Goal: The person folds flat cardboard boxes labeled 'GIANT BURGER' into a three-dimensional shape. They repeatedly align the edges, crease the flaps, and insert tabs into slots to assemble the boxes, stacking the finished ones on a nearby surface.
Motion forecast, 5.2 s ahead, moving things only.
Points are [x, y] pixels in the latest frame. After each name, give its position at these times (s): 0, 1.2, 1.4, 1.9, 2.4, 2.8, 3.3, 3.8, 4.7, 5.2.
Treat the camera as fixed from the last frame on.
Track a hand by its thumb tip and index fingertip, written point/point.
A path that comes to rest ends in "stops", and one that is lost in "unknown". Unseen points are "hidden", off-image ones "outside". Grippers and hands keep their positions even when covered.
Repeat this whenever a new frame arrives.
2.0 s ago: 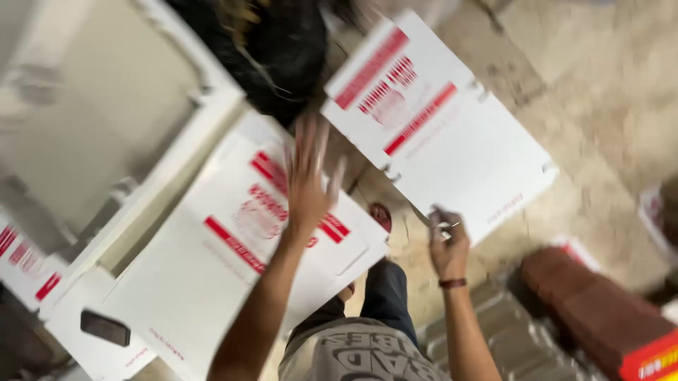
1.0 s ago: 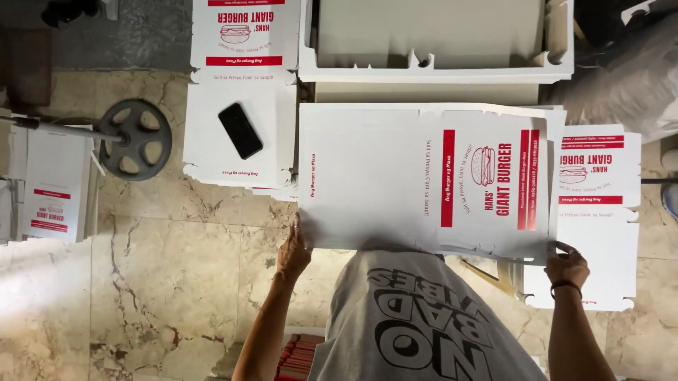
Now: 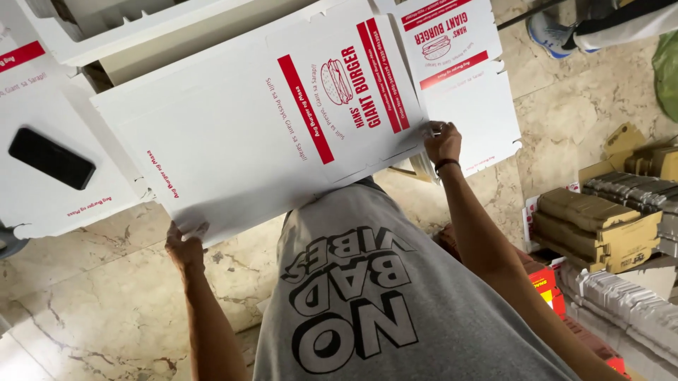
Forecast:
bunch of white GIANT BURGER die-cut cardboard sheets: [270, 122] [266, 121] [267, 123] [279, 120] [278, 116] [288, 121] [295, 148] [277, 156] [276, 153] [274, 147]
left hand: [210, 219]/[174, 218] [208, 223]/[175, 223] [204, 225]/[168, 222] [201, 228]/[169, 218] [251, 232]/[277, 217] [210, 238]/[227, 229] [230, 244]/[236, 247] [205, 155]/[178, 131] [246, 83]/[224, 70] [135, 137]/[130, 122]
right hand: [424, 135]/[429, 127] [424, 128]/[423, 116] [424, 129]/[428, 112] [415, 126]/[421, 120] [431, 112]/[429, 100] [440, 122]/[442, 117] [425, 162]/[428, 152] [419, 150]/[425, 155] [414, 155]/[420, 158] [421, 164]/[422, 162]

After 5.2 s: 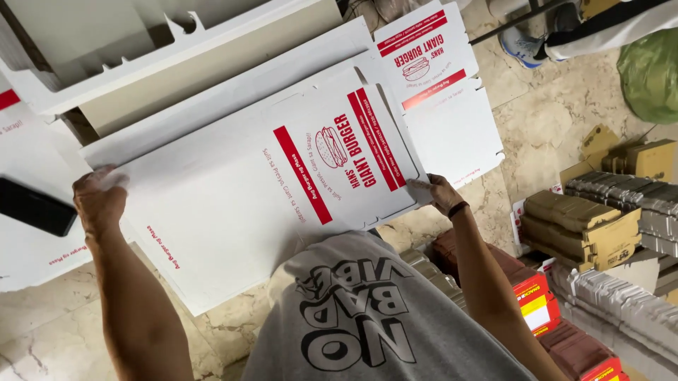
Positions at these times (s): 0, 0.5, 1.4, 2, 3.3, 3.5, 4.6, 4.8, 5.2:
left hand: [123, 182]/[117, 167] [398, 179]/[369, 132] [354, 186]/[354, 164] [363, 137]/[356, 96] [397, 139]/[393, 129] [404, 142]/[399, 133] [339, 171]/[340, 149] [313, 224]/[320, 196] [299, 233]/[317, 213]
right hand: [413, 186]/[413, 182] [412, 186]/[407, 191] [407, 147]/[411, 150] [384, 117]/[398, 126] [359, 66]/[389, 89] [361, 76]/[391, 87] [405, 95]/[408, 92] [398, 191]/[392, 200] [306, 232]/[321, 243]

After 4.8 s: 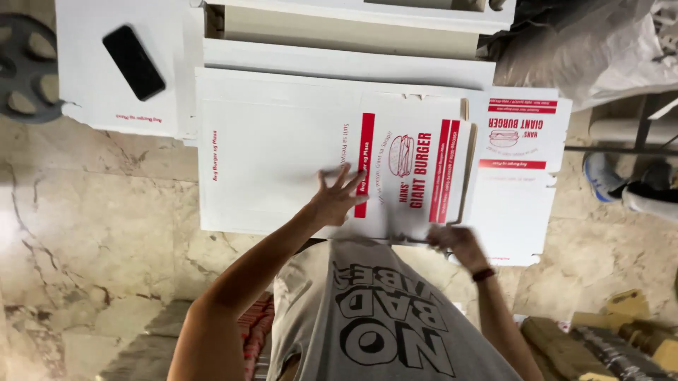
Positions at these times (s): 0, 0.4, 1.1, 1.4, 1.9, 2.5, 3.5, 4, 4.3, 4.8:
bunch of white GIANT BURGER die-cut cardboard sheets: [337, 159] [335, 152] [341, 149] [339, 150] [340, 148] [341, 149] [355, 159] [354, 158] [333, 152] [336, 158]
left hand: [346, 217]/[366, 197] [329, 219]/[354, 211] [332, 209]/[367, 216] [333, 211]/[365, 215] [353, 205]/[378, 196] [319, 210]/[352, 200] [328, 212]/[351, 197] [232, 210]/[262, 192] [228, 205]/[260, 194] [234, 208]/[263, 194]
right hand: [438, 234]/[427, 239] [336, 221]/[341, 239] [345, 220]/[346, 225] [344, 219]/[352, 226] [346, 221]/[343, 236] [340, 214]/[336, 236] [345, 221]/[346, 226] [353, 228]/[354, 230] [353, 230]/[355, 233] [240, 232]/[242, 228]

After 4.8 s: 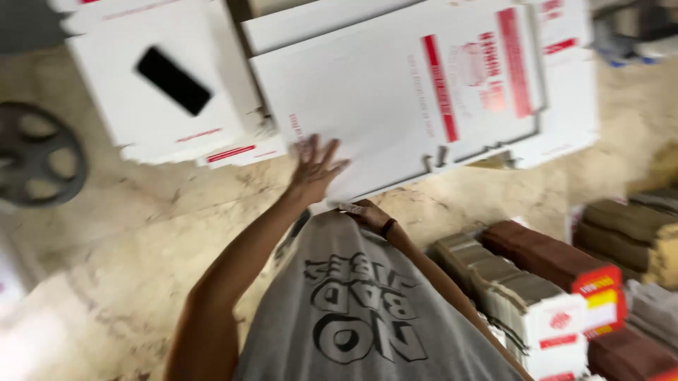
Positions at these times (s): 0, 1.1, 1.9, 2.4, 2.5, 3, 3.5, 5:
bunch of white GIANT BURGER die-cut cardboard sheets: [408, 97] [411, 95] [406, 103] [470, 68] [462, 50] [394, 83] [403, 80] [387, 92]
left hand: [322, 188]/[346, 162] [311, 181]/[356, 155] [430, 39]/[395, 1] [434, 3]/outside outside [312, 155]/[296, 139] [360, 168]/[353, 163] [497, 54]/[514, 18]
right hand: [341, 205]/[336, 204] [323, 203]/[321, 219] [371, 186]/[370, 192] [423, 192]/[420, 183] [459, 175]/[456, 161] [509, 24]/[511, 10] outside [518, 13]/[524, 19]

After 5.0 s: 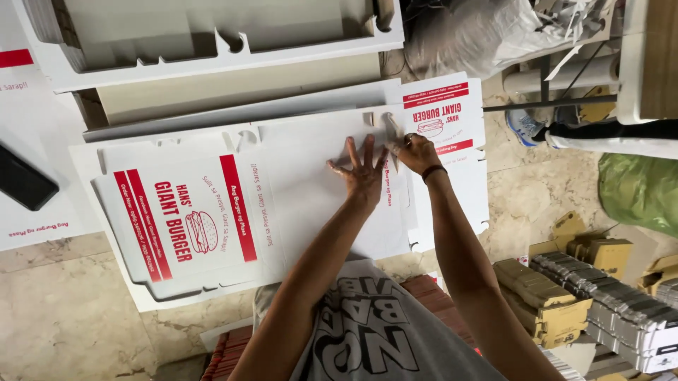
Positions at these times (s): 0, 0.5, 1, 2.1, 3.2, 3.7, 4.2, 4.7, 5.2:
bunch of white GIANT BURGER die-cut cardboard sheets: [260, 206] [260, 203] [259, 200] [269, 195] [282, 196] [281, 196] [282, 186] [284, 197] [284, 197]
left hand: [368, 185]/[386, 153] [371, 189]/[385, 160] [375, 226]/[393, 197] [385, 225]/[397, 191] [382, 232]/[398, 198] [379, 226]/[396, 193] [357, 219]/[360, 200] [34, 181]/outside [24, 190]/outside
right hand: [391, 147]/[402, 147] [393, 159]/[406, 162] [394, 201]/[402, 204] [401, 229]/[393, 223] [403, 238]/[396, 247] [403, 242]/[403, 261] [410, 240]/[405, 231] [375, 307]/[380, 302] [359, 300]/[367, 295]

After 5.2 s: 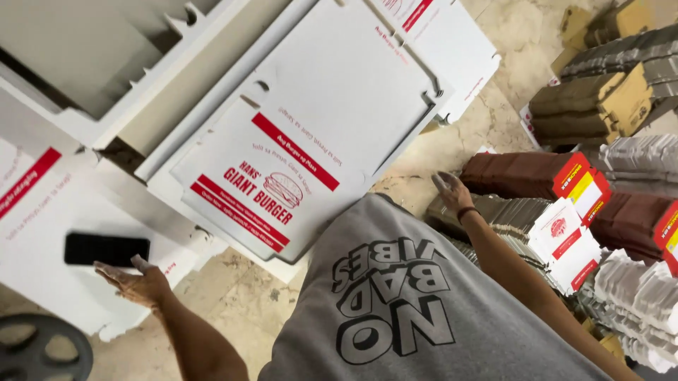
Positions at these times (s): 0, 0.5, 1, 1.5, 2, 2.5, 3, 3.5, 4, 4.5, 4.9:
bunch of white GIANT BURGER die-cut cardboard sheets: [312, 132] [310, 124] [316, 117] [323, 118] [313, 130] [309, 132] [312, 121] [322, 111] [312, 116] [311, 125] [314, 119]
left hand: [131, 256]/[93, 266] [355, 178]/[344, 141] [344, 176]/[349, 136] [310, 174]/[298, 149] [114, 243]/[80, 253] [111, 237]/[71, 245] [334, 184]/[343, 150] [338, 185]/[348, 152] [332, 183]/[345, 150] [327, 184]/[345, 149] [315, 187]/[313, 155]
right hand: [433, 175]/[437, 173] [363, 192]/[368, 202] [360, 192]/[377, 195] [361, 177]/[372, 190] [360, 175]/[363, 184] [359, 176]/[356, 187] [350, 176]/[356, 198] [349, 183]/[364, 200] [353, 172]/[356, 188] [360, 182]/[361, 194] [359, 179]/[360, 180]

